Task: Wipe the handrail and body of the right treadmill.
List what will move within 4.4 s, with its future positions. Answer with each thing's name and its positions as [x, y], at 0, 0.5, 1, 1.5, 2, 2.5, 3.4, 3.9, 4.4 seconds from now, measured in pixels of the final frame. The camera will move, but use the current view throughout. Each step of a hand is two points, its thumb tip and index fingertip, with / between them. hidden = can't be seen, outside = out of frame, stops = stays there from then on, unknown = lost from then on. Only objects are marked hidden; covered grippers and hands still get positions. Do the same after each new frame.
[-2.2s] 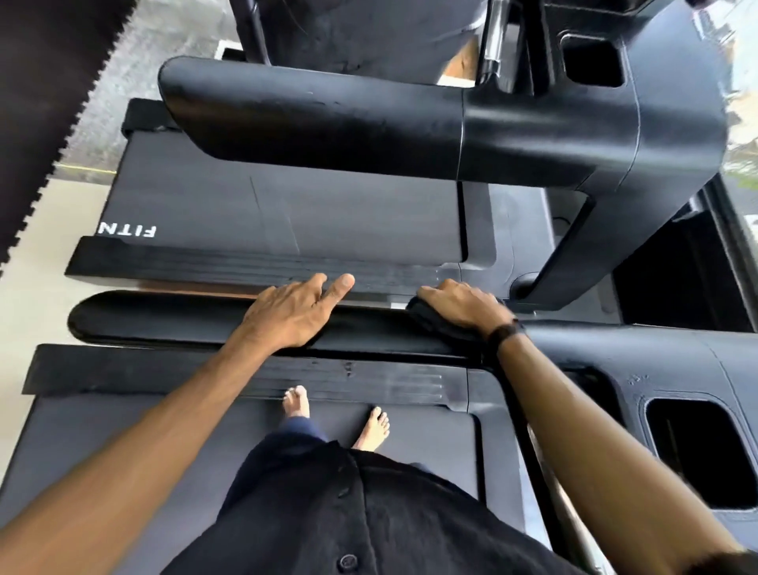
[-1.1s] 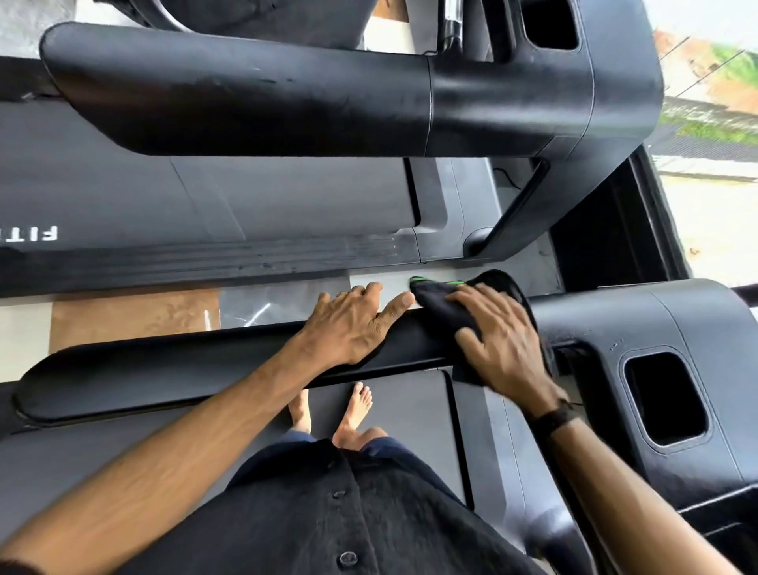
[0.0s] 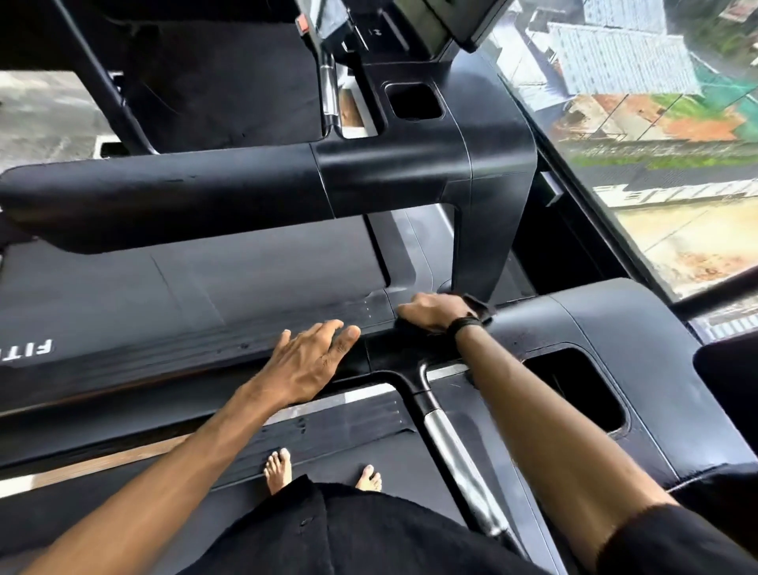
dark cloth with green trim: [450, 318] [429, 341] [421, 337] [441, 317] [443, 324] [489, 313] [487, 326] [513, 304] [619, 295]
left hand: [355, 329]/[347, 328] [369, 306]/[358, 322] [375, 277]/[371, 294] [382, 285]/[381, 313] [387, 275]/[388, 306] [429, 291]/[426, 300] [460, 280]/[455, 277] [467, 296]/[463, 288] [464, 293]/[459, 286]
right hand: [400, 307]/[415, 314] [382, 328]/[405, 333] [388, 334]/[397, 334] [398, 315]/[410, 328] [414, 322]/[418, 321] [451, 306]/[456, 315] [458, 331]/[448, 311] [482, 300]/[476, 306] [593, 271]/[603, 282]

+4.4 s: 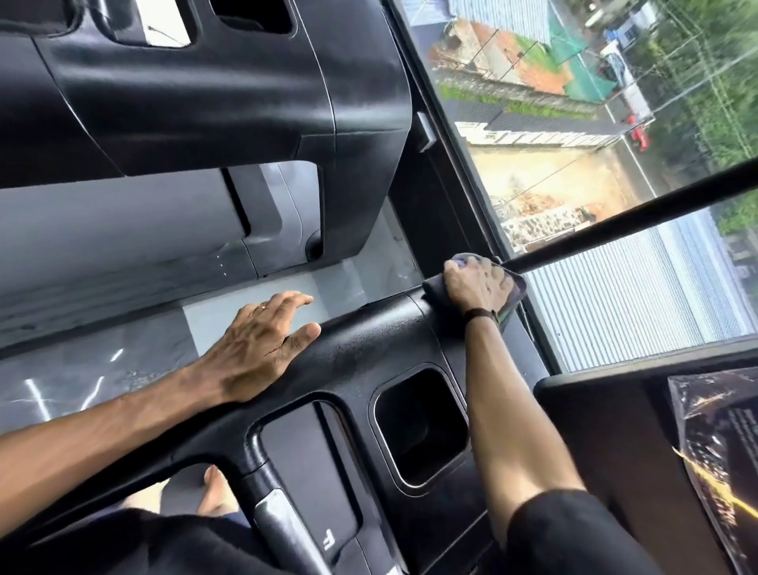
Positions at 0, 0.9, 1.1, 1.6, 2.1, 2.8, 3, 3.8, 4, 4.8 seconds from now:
dark cloth with green trim: [476, 290] [385, 323] [384, 335] [445, 301] [504, 334] [472, 423] [505, 388] [419, 496] [399, 462] [373, 454]
left hand: [312, 327]/[312, 297] [313, 321]/[314, 295] [313, 322]/[316, 296] [314, 327]/[313, 300] [328, 361]/[340, 309] [328, 359]/[339, 307] [327, 361]/[339, 307] [324, 360]/[339, 310] [325, 359]/[339, 308] [320, 351]/[330, 306]
right hand: [456, 268]/[463, 273] [344, 320]/[339, 313] [380, 339]/[375, 309] [421, 287]/[420, 278] [489, 324]/[516, 307] [444, 405]/[483, 387] [494, 358]/[520, 345] [371, 498]/[437, 470] [342, 487]/[397, 432] [341, 463]/[395, 427]

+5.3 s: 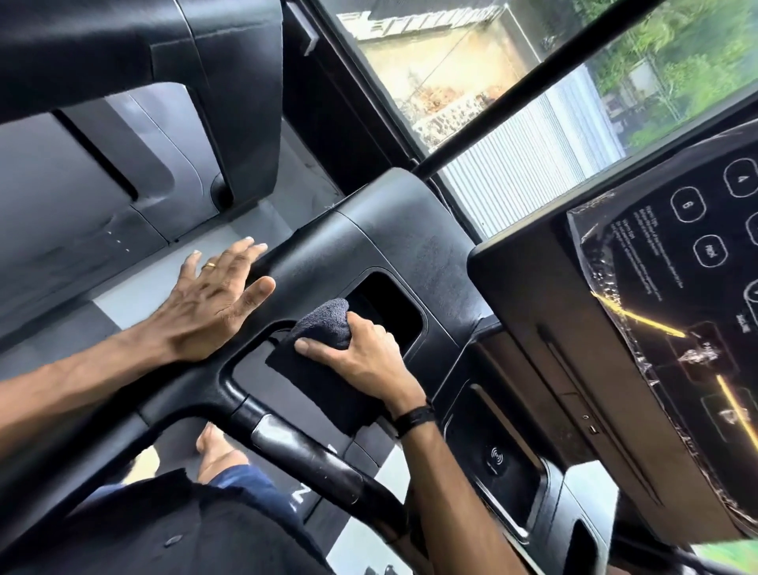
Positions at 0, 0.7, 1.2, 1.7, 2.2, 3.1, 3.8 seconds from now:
dark cloth with green trim: [326, 362] [351, 336] [384, 323] [399, 278] [421, 292] [328, 358] [426, 366]
right hand: [295, 341]/[338, 343] [358, 284]/[334, 308] [395, 287]/[401, 290] [359, 306]/[403, 230] [402, 326]/[435, 252] [311, 292]/[335, 335] [396, 342]/[442, 341]

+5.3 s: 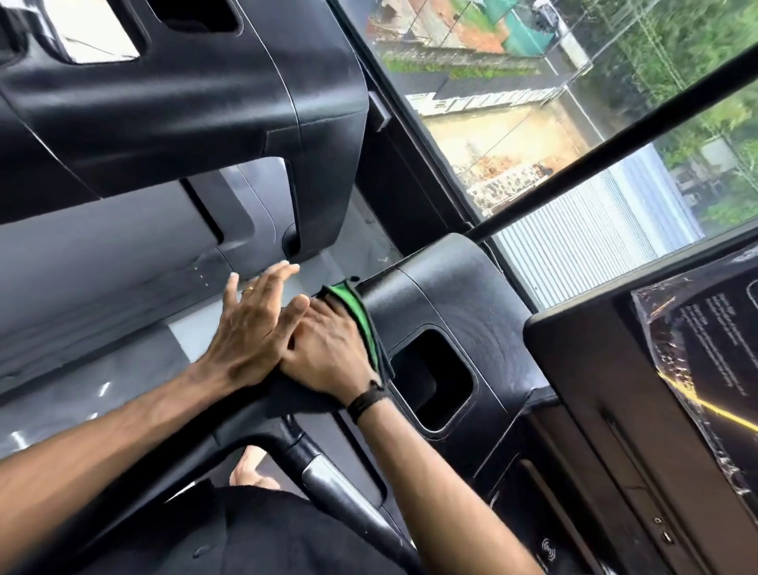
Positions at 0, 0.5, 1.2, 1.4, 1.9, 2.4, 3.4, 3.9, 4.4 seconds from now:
dark cloth with green trim: [332, 346] [328, 409] [406, 417] [431, 441] [466, 474] [497, 458] outside outside outside
left hand: [303, 296]/[296, 265] [326, 309]/[324, 281] [381, 469]/[370, 400] [390, 516]/[385, 447] [496, 491]/[479, 431] [533, 447]/[519, 413] [552, 476]/[539, 424] [550, 476]/[540, 424] [548, 472]/[550, 419]
right hand: [276, 331]/[283, 328] [277, 419]/[304, 351] [389, 457]/[430, 401] [427, 484]/[468, 430] [413, 479]/[472, 417] [489, 427]/[519, 388] [587, 558]/[606, 513] outside [540, 562]/[558, 506]

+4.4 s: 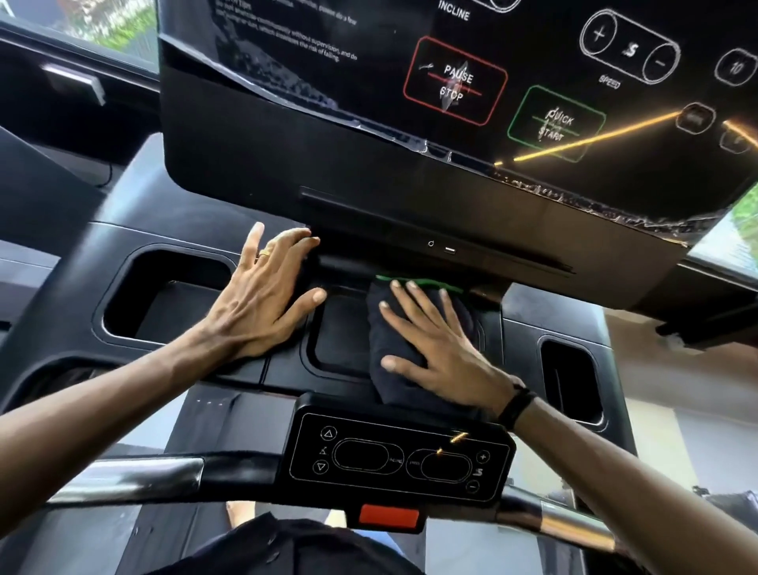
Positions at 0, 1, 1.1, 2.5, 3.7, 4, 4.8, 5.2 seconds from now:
dark cloth with green trim: [420, 344] [486, 371] [485, 365] [371, 335] [477, 349] [534, 391] [526, 343] [535, 291]
left hand: [323, 285]/[310, 238] [323, 288]/[307, 235] [323, 290]/[308, 234] [304, 267]/[303, 244] [306, 277]/[303, 260] [381, 298]/[387, 274] [506, 351]/[509, 320] [570, 386]/[567, 338]
right hand: [385, 357]/[384, 300] [465, 403]/[444, 344] [454, 384]/[442, 327] [350, 386]/[314, 347] [458, 347]/[458, 298] [497, 411]/[494, 359] [508, 316]/[512, 281] [528, 294]/[535, 277]

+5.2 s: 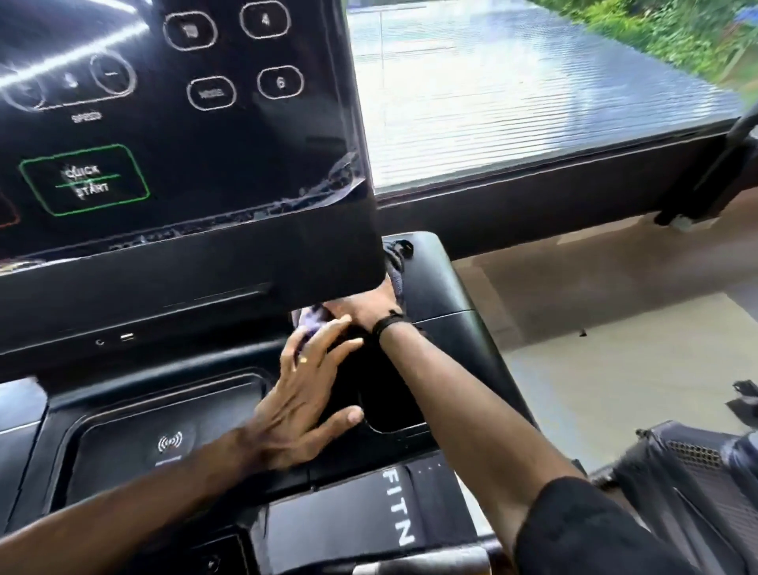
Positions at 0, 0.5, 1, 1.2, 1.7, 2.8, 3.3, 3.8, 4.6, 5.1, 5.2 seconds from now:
dark cloth with green trim: [353, 296] [447, 311] [429, 290] [453, 292] [491, 382] [383, 450] [390, 441] [431, 425] [396, 438] [393, 446] [403, 423]
left hand: [360, 399]/[357, 340] [362, 396]/[359, 342] [365, 399]/[366, 345] [363, 394]/[368, 351] [367, 415]/[371, 355] [343, 396]/[343, 329] [352, 392]/[346, 330] [353, 392]/[346, 331] [350, 386]/[343, 330] [347, 382]/[343, 330] [345, 382]/[342, 329]
right hand: [343, 303]/[347, 282] [444, 281]/[465, 278] [402, 266]/[422, 243] [432, 254]/[436, 262] [479, 359]/[492, 348] [291, 487]/[334, 378] [323, 506]/[360, 389] [399, 475]/[388, 407] [336, 470]/[385, 424] [346, 397]/[399, 416] [382, 352]/[408, 395]

